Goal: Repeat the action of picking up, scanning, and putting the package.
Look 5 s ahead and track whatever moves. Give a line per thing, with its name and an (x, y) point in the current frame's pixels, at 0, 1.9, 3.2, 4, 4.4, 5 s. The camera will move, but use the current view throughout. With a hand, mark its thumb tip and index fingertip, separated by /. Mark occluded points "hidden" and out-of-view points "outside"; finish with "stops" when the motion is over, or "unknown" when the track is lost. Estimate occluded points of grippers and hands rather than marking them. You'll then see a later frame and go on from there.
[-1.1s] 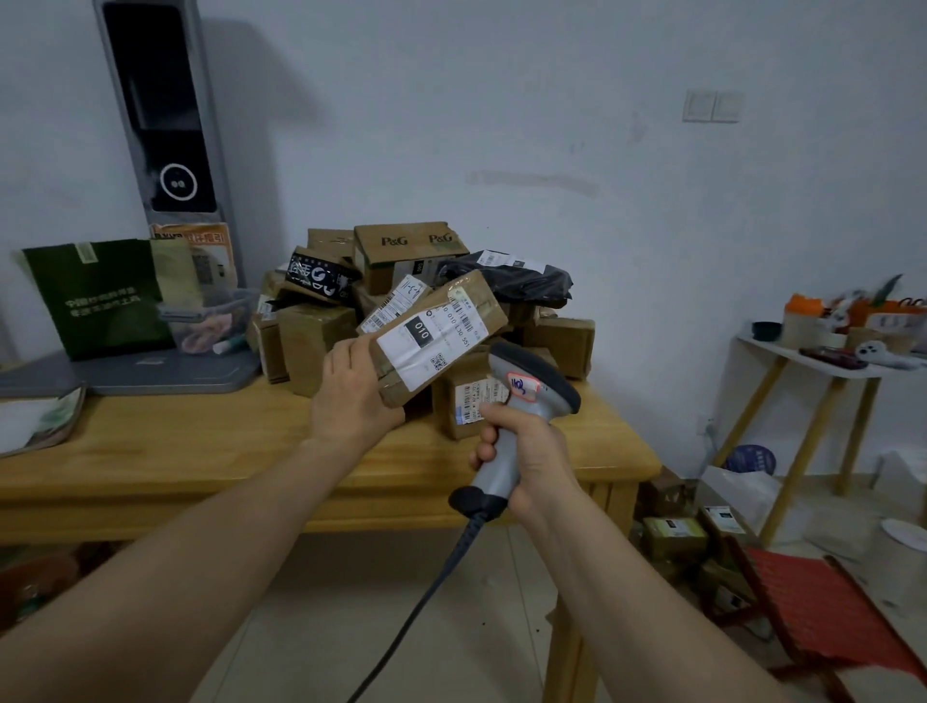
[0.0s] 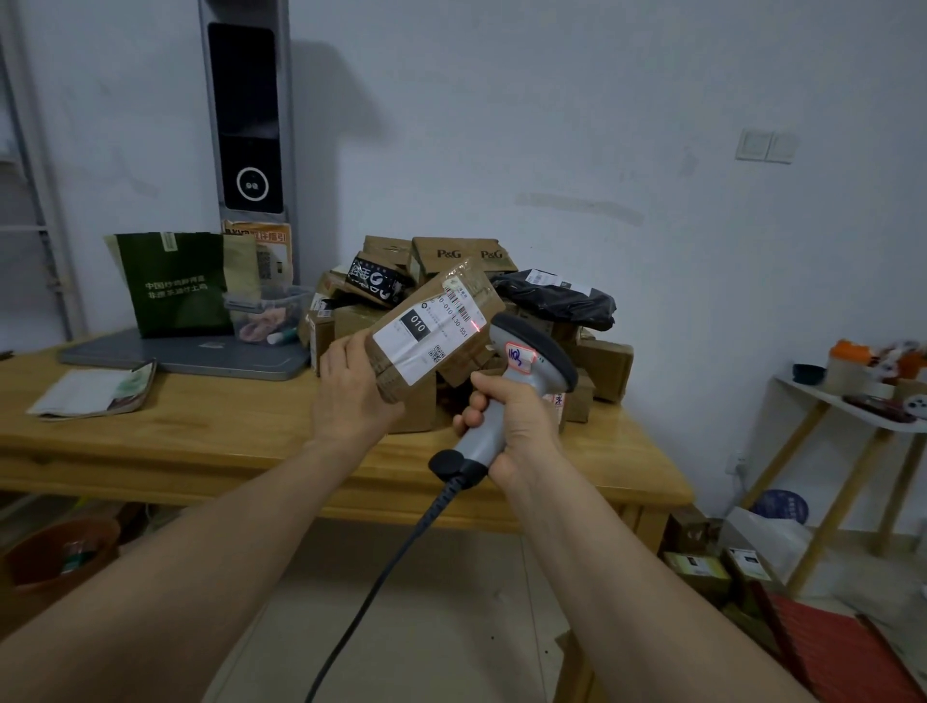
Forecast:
grey corded barcode scanner: (510, 391) (129, 678) (612, 423) (612, 403) (642, 413) (527, 415)
cardboard box labelled 010: (435, 329) outside hidden hidden hidden hidden
black plastic mailer bag: (555, 300) (555, 300) (555, 300) (572, 291) (580, 287) (426, 335)
left hand: (402, 403)/(363, 332) outside (528, 335)/(520, 336) unknown
right hand: (461, 381)/(475, 388) outside/(95, 700) (573, 411)/(581, 415) (580, 399)/(595, 402) (602, 409)/(612, 404) (490, 433)/(502, 431)

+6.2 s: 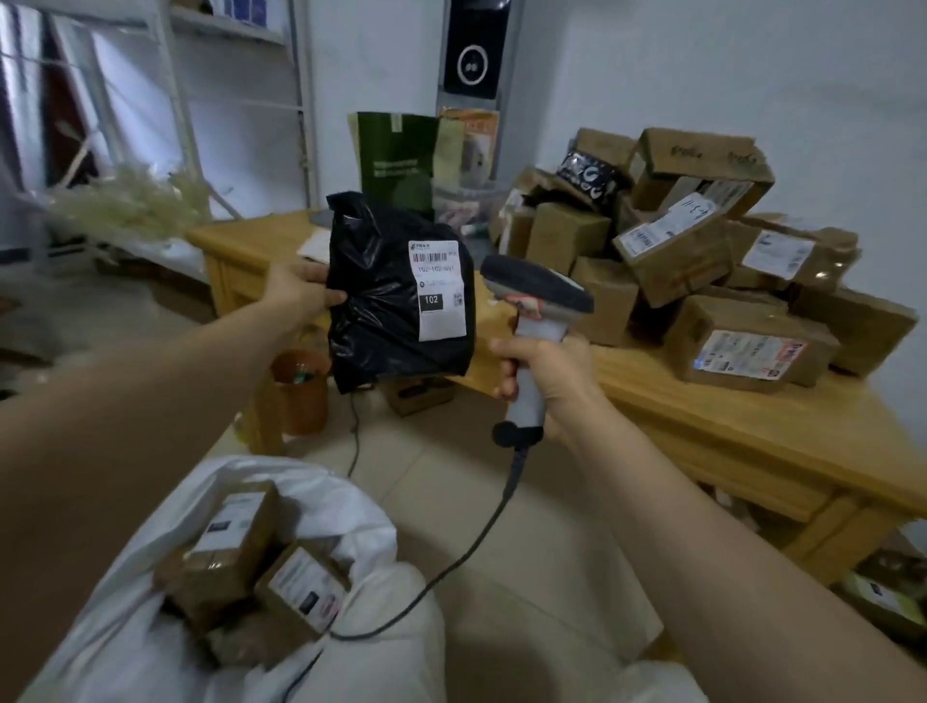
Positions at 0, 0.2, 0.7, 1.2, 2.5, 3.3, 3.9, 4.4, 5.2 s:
grey corded barcode scanner: (535, 330) (434, 395) (339, 457) (344, 456) (690, 354) (717, 361) (681, 334) (600, 309) (557, 307)
black plastic mailer bag: (401, 294) (288, 386) (207, 518) (233, 525) hidden hidden (259, 533) stops
cardboard box marked 4-3-11: (675, 249) (675, 249) hidden hidden (653, 257) (672, 233) (612, 264) (530, 261) (493, 280)
left hand: (345, 293)/(340, 277) (234, 386)/(240, 378) (155, 538)/(159, 535) (233, 546)/(194, 513) (622, 288)/(596, 242) (645, 281)/(623, 199) (579, 273)/(639, 185) (493, 258)/(581, 192) (455, 271)/(530, 205)
right hand: (489, 345)/(507, 343) (397, 409)/(410, 410) (312, 474)/(318, 468) (319, 473)/(324, 468) (651, 353)/(662, 347) (674, 359)/(687, 351) (641, 357)/(657, 351) (576, 344)/(594, 320) (533, 350)/(557, 323)

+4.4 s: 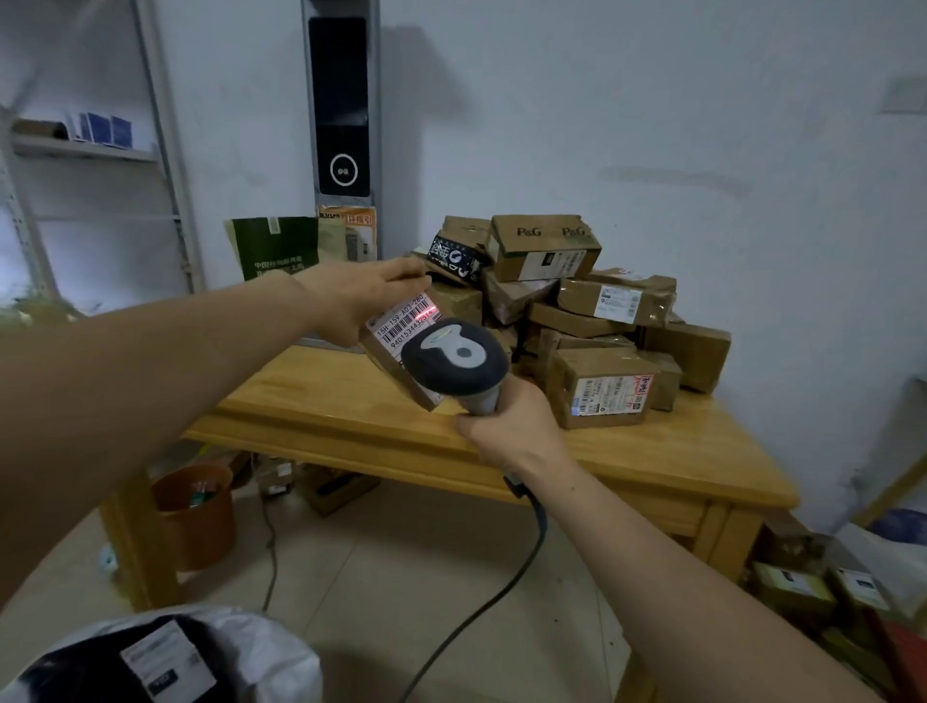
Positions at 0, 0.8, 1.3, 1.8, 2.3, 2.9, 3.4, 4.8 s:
grey corded barcode scanner: (466, 380) (429, 384) (364, 472) (280, 554) (274, 586) (279, 625) (263, 584) (182, 627)
cardboard box marked 4-3-11: (406, 341) (375, 362) (261, 457) (114, 608) (142, 645) (158, 671) (159, 667) (194, 679)
large white woven sack: (188, 659) (188, 659) (188, 659) (188, 659) (188, 659) (188, 659) outside outside
left hand: (370, 342)/(439, 275) (337, 359)/(399, 290) (223, 504)/(230, 414) (104, 630)/(78, 580) (146, 648)/(131, 609) (147, 673)/(139, 640) (154, 677)/(146, 633) unknown
right hand: (452, 415)/(462, 392) (415, 427)/(429, 399) (326, 499)/(335, 489) (251, 569)/(254, 572) (250, 603)/(258, 607) (264, 638)/(273, 636) (243, 607)/(254, 602) (184, 650)/(200, 641)

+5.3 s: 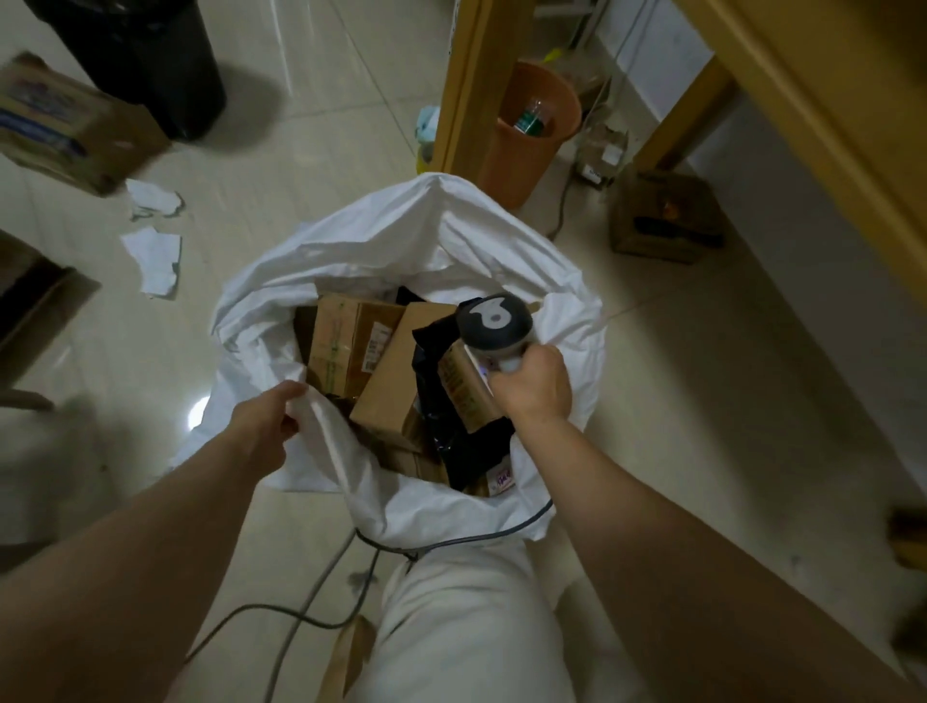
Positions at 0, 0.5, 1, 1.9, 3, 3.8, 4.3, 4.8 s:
grey corded barcode scanner: (497, 333) (730, 112) (664, 56) (597, 242) outside hidden hidden hidden
large white woven sack: (406, 362) (387, 262) (336, 301) (349, 339) outside stops
left hand: (311, 383)/(289, 399) (201, 127)/(190, 135) (167, 138)/(114, 151) (216, 283)/(197, 265) (819, 335)/(843, 183) unknown
right hand: (495, 367)/(508, 365) (650, 194)/(672, 177) (588, 142)/(638, 108) (580, 296)/(591, 277) outside unknown

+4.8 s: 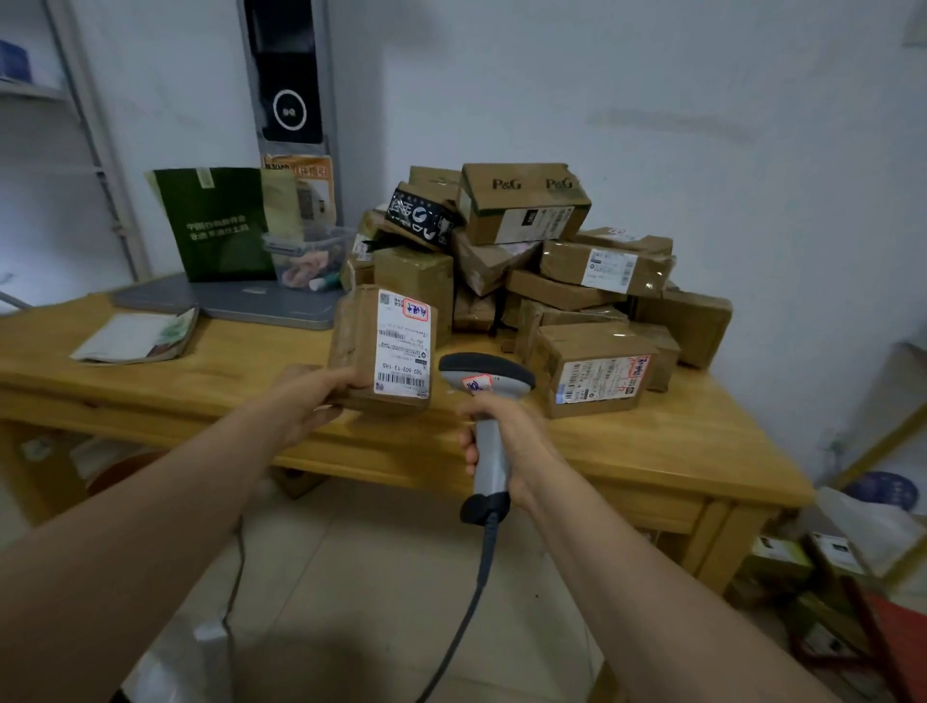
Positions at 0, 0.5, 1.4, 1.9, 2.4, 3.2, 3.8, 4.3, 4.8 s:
grey corded barcode scanner: (488, 420) (461, 428) (381, 445) (202, 570) (213, 565) (626, 416) (636, 434) (488, 435) (454, 421)
small cardboard box with white label: (384, 348) (330, 336) (195, 381) outside outside stops
cardboard box with red and blue label: (594, 370) (594, 370) (594, 370) (594, 370) (594, 370) (594, 370) (549, 352) (398, 318) (363, 312)
left hand: (372, 385)/(355, 379) (337, 373)/(306, 359) (176, 366)/(157, 393) outside (22, 642)/(5, 670) (553, 376)/(508, 323) (538, 379)/(506, 362) (396, 374)/(372, 365) (355, 371)/(330, 366)
right hand: (451, 414)/(456, 422) (415, 442)/(432, 445) (330, 459)/(348, 458) (152, 598)/(161, 597) (171, 590)/(176, 586) (585, 418)/(596, 420) (593, 434)/(605, 433) (446, 444)/(455, 444) (409, 435)/(424, 436)

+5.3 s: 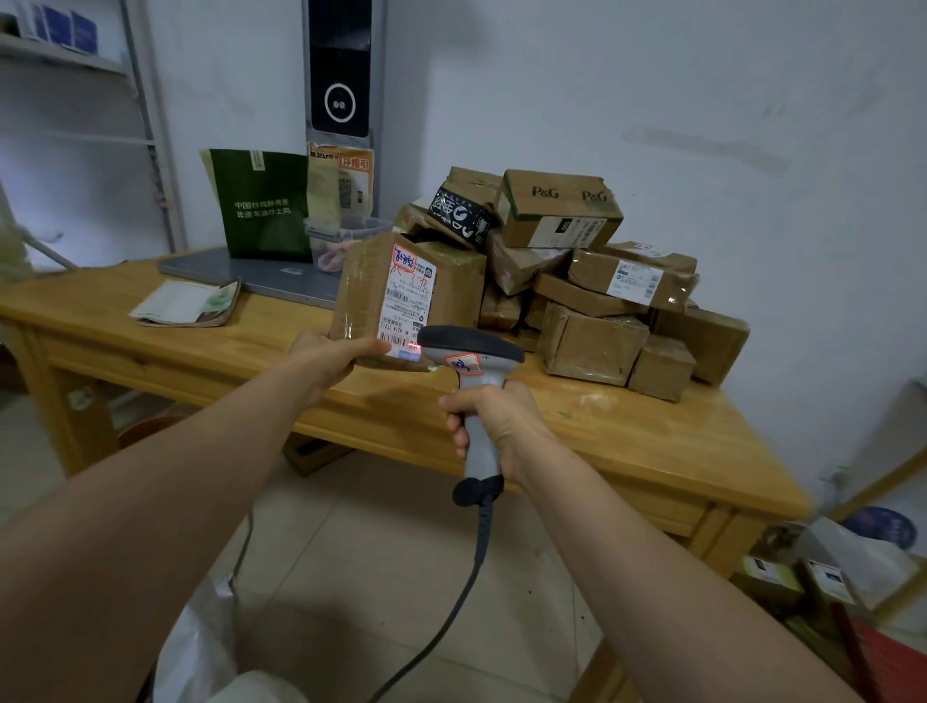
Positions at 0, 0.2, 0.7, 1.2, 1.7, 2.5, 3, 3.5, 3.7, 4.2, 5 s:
grey corded barcode scanner: (477, 396) (465, 391) (332, 429) (186, 543) (187, 541) (530, 375) (522, 316) (513, 328) (507, 331) (498, 369) (522, 397)
cardboard box with red and blue label: (391, 300) (373, 302) (201, 384) (118, 538) outside hidden hidden hidden hidden hidden hidden
tall tape-wrapped cardboard box: (461, 283) (461, 283) (461, 283) (461, 283) (461, 283) (461, 283) (447, 293) (443, 296) (408, 328) (396, 345) (400, 360)
left hand: (389, 347)/(357, 343) (375, 344)/(342, 343) (163, 377)/(144, 414) unknown
right hand: (438, 405)/(449, 409) (423, 403)/(434, 402) (293, 438)/(304, 438) (147, 560)/(148, 560) (152, 559)/(153, 558) (495, 373)/(504, 374) (495, 318)/(501, 317) (489, 328)/(495, 327) (481, 334)/(489, 333) (472, 371)/(477, 370) (494, 399)/(499, 398)

